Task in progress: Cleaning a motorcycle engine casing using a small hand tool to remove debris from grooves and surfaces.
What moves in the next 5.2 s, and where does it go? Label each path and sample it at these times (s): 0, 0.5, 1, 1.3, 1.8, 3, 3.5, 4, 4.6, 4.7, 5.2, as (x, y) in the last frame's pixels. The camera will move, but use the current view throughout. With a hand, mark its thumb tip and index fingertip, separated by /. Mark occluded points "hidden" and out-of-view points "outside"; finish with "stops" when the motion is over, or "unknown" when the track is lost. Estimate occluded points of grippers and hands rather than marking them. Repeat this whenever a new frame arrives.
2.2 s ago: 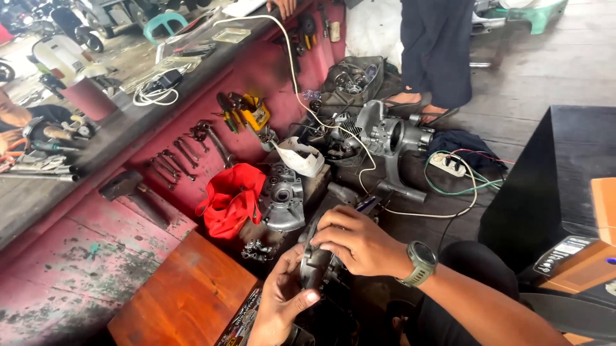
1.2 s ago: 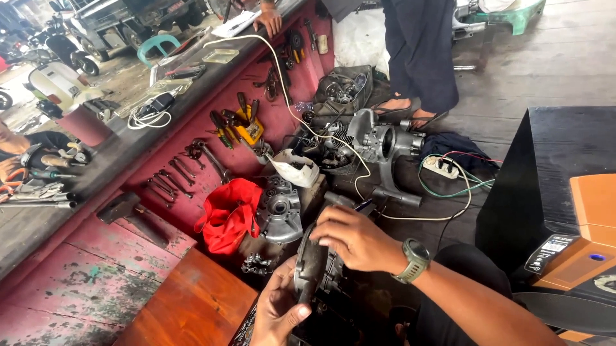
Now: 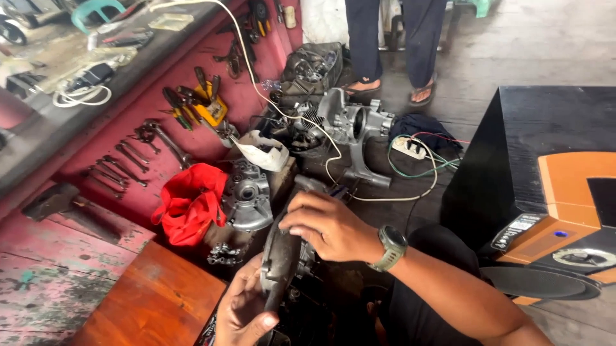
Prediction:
round gray metal engine cover: (280, 258) (281, 253) (269, 266) (253, 277) (245, 277) (282, 263) (276, 263) (272, 261) (266, 257) (266, 259) (260, 258)
small dark piece of sandpaper: hidden hidden hidden hidden hidden hidden hidden hidden (278, 252) (279, 240) (287, 248)
left hand: (274, 317)/(269, 254) (278, 315)/(267, 252) (261, 326)/(262, 255) (243, 332)/(249, 263) (237, 313)/(237, 256) (291, 293)/(279, 251) (287, 291)/(274, 244) (282, 292)/(267, 242) (281, 299)/(261, 244) stops
right hand: (294, 225)/(284, 223) (294, 222)/(286, 221) (289, 230)/(277, 228) (268, 249)/(259, 244) (247, 258)/(250, 257) (284, 246)/(275, 244) (284, 245)/(277, 239) (289, 244)/(274, 241) (283, 255)/(291, 254) (289, 249)/(292, 246) (295, 255)/(294, 250)

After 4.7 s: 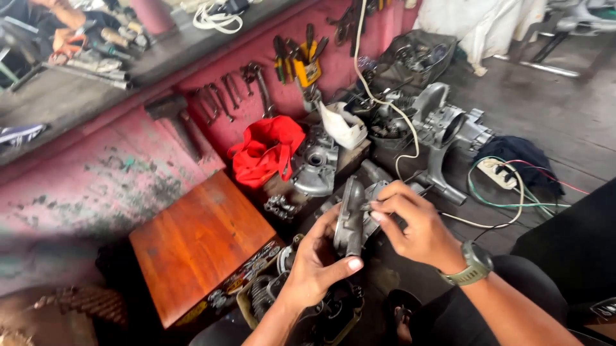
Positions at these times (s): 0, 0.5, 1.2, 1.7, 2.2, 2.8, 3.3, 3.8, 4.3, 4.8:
round gray metal engine cover: (350, 219) (348, 216) (345, 213) (339, 211) (325, 209) (316, 203) (317, 203) (334, 217) (363, 263) (363, 262)
small dark piece of sandpaper: (367, 207) (370, 217) (367, 220) (362, 225) (356, 233) (356, 231) (354, 232) (375, 227) (392, 207) (393, 200)
left hand: (359, 261)/(347, 205) (361, 265)/(346, 203) (367, 263)/(344, 203) (372, 263)/(344, 202) (377, 260)/(343, 200) (367, 257)/(344, 204) (369, 256)/(345, 205) (363, 236)/(321, 198) (360, 244)/(348, 204) (356, 236)/(358, 218)
right hand: (374, 218)/(376, 217) (377, 226)/(376, 222) (377, 227)/(373, 222) (375, 223)/(370, 221) (373, 226)/(366, 229) (369, 227)/(359, 235) (369, 227)/(357, 235) (354, 236)/(351, 215) (376, 215)/(363, 213) (400, 208)/(395, 206)

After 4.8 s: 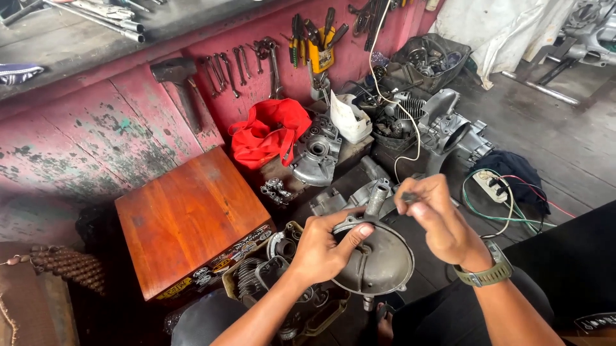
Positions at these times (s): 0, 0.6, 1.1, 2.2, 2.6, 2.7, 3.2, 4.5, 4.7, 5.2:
small dark piece of sandpaper: (410, 197) (390, 217) (401, 206) (387, 212) (383, 214) (398, 196) (382, 213) (389, 203) (381, 213) (376, 215)
left hand: (369, 228)/(369, 211) (375, 233)/(372, 218) (370, 233)/(366, 216) (369, 231)/(358, 205) (369, 233)/(360, 209) (366, 230)/(358, 208) (371, 229)/(361, 209) (369, 232)/(362, 217) (367, 232)/(362, 216) (370, 231)/(362, 212)
right hand: (416, 206)/(412, 203) (396, 220)/(402, 222) (401, 215)/(413, 221) (383, 216)/(382, 187) (390, 208)/(404, 206) (399, 201)/(416, 201) (390, 214)/(410, 216) (394, 206)/(410, 210) (389, 209)/(407, 216) (383, 211)/(403, 222)

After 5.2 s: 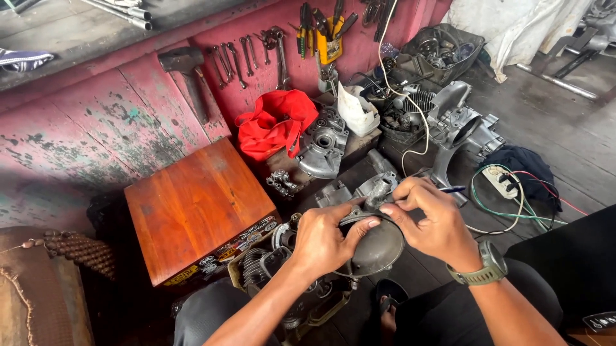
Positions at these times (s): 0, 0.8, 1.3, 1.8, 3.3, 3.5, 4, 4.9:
round gray metal engine cover: (370, 238) (363, 214) (375, 205) (380, 217) (374, 222) (371, 219) (368, 215) (371, 222)
small dark piece of sandpaper: (379, 205) (386, 197) (406, 180) (424, 181) (407, 190) (387, 212) (390, 205) hidden
left hand: (373, 220)/(365, 201) (378, 220)/(362, 191) (374, 215)/(360, 188) (394, 243)/(374, 189) (391, 268)/(376, 184) (390, 263)/(372, 181) (390, 259)/(367, 177) (385, 266)/(374, 183)
right hand: (387, 200)/(407, 211) (391, 193)/(410, 202) (412, 180)/(420, 183) (402, 190)/(392, 182) (412, 195)/(426, 200) (394, 213)/(410, 215) (391, 209)/(407, 212) (389, 218)/(411, 212)

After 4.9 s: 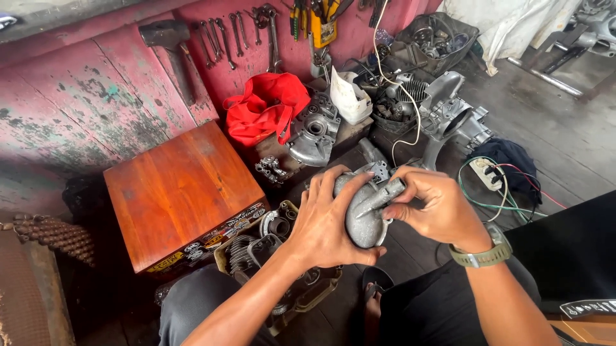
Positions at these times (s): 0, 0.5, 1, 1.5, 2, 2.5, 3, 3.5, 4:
round gray metal engine cover: (365, 212) (368, 215) (369, 216) (361, 208) (356, 205) (353, 202) (344, 193) (343, 189) (342, 187)
small dark piece of sandpaper: hidden hidden hidden (410, 185) (385, 203) (398, 194) (374, 215) (371, 206) (398, 179)
left hand: (378, 257)/(369, 172) (379, 262)/(372, 176) (380, 264)/(374, 177) (377, 256)/(367, 170) (377, 248)/(361, 167) (374, 245)/(356, 164) (369, 234)/(343, 153) (368, 227)/(338, 149) (372, 223)/(334, 146)
right hand: (384, 209)/(405, 203) (389, 210)/(412, 207) (385, 212)/(409, 207) (415, 194)/(425, 193) (398, 206)/(395, 199) (403, 198)/(402, 194) (385, 208)/(393, 216) (383, 203)/(389, 211) (400, 192)/(396, 184)

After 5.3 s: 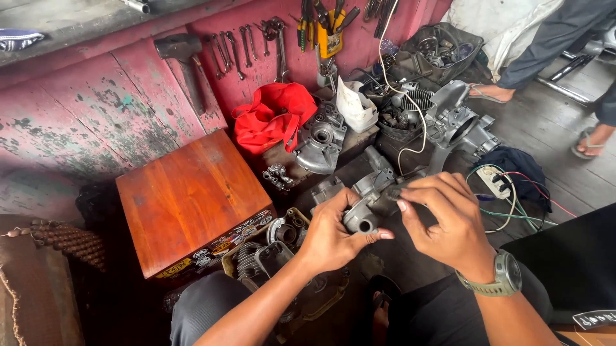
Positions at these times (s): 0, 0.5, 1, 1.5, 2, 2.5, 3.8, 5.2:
blue-handled toothbrush: (469, 201) (469, 201) (503, 212) (466, 223) (468, 232) (464, 239) (489, 208) (417, 195)
left hand: (389, 234)/(361, 218) (390, 231)/(362, 220) (386, 225)/(358, 218) (388, 228)/(359, 223) (391, 228)/(360, 225) (391, 230)/(358, 228) (380, 236)/(354, 228) (354, 222)/(337, 210)
right hand: (401, 198)/(399, 195) (393, 200)/(395, 206) (522, 226)/(504, 206) (408, 212)/(415, 201) (400, 210)/(401, 201) (400, 211)/(399, 202) (414, 202)/(408, 205) (420, 202)/(417, 191)

